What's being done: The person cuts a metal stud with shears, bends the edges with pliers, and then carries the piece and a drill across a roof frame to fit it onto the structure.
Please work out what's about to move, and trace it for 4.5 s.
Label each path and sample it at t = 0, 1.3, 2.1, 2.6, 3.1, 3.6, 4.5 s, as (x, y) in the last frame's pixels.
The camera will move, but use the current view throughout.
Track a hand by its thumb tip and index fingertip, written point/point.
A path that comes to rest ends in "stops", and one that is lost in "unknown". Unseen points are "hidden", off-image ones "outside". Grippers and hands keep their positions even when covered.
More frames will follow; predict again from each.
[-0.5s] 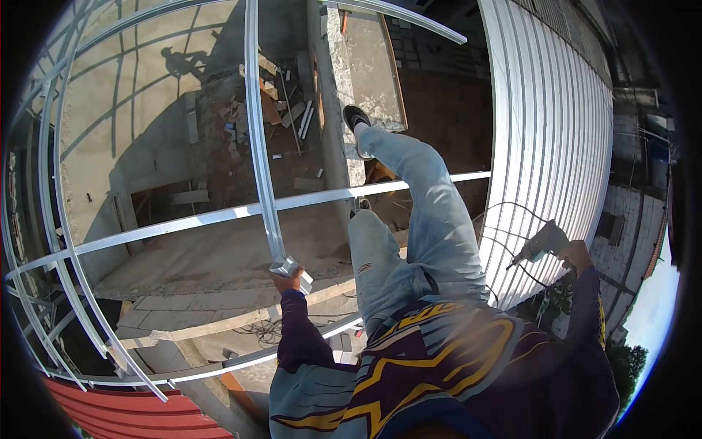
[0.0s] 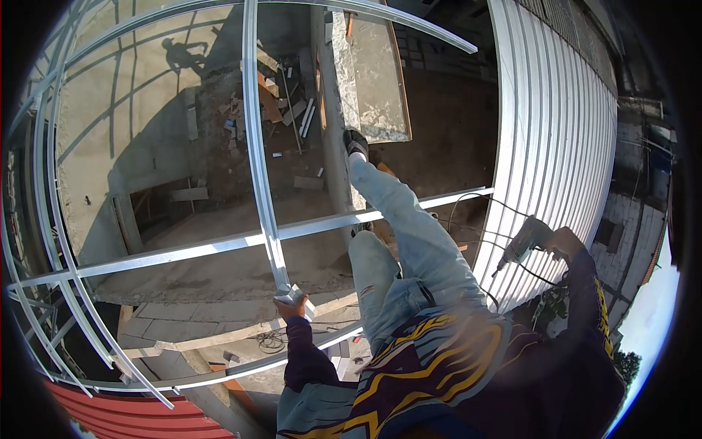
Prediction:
teal corded electric drill: (528, 239) (555, 116) (461, 1) (410, 19) (376, 44) (366, 63) (363, 80)
bunch of short metal stud pieces: (294, 301) (252, 133) (251, 143) (251, 150) (250, 149) (277, 53) (343, 56)
left hand: (305, 294)/(280, 294) (263, 123)/(244, 123) (258, 138)/(243, 133) (263, 141)/(240, 152) (262, 144)/(237, 147) (293, 56)/(264, 52) (350, 63)/(340, 54)
right hand: (546, 244)/(549, 246) (586, 129)/(579, 111) (490, 8)/outside (427, 20)/(424, 15) (386, 46)/(387, 44) (374, 65)/(376, 62) (368, 72)/(375, 69)

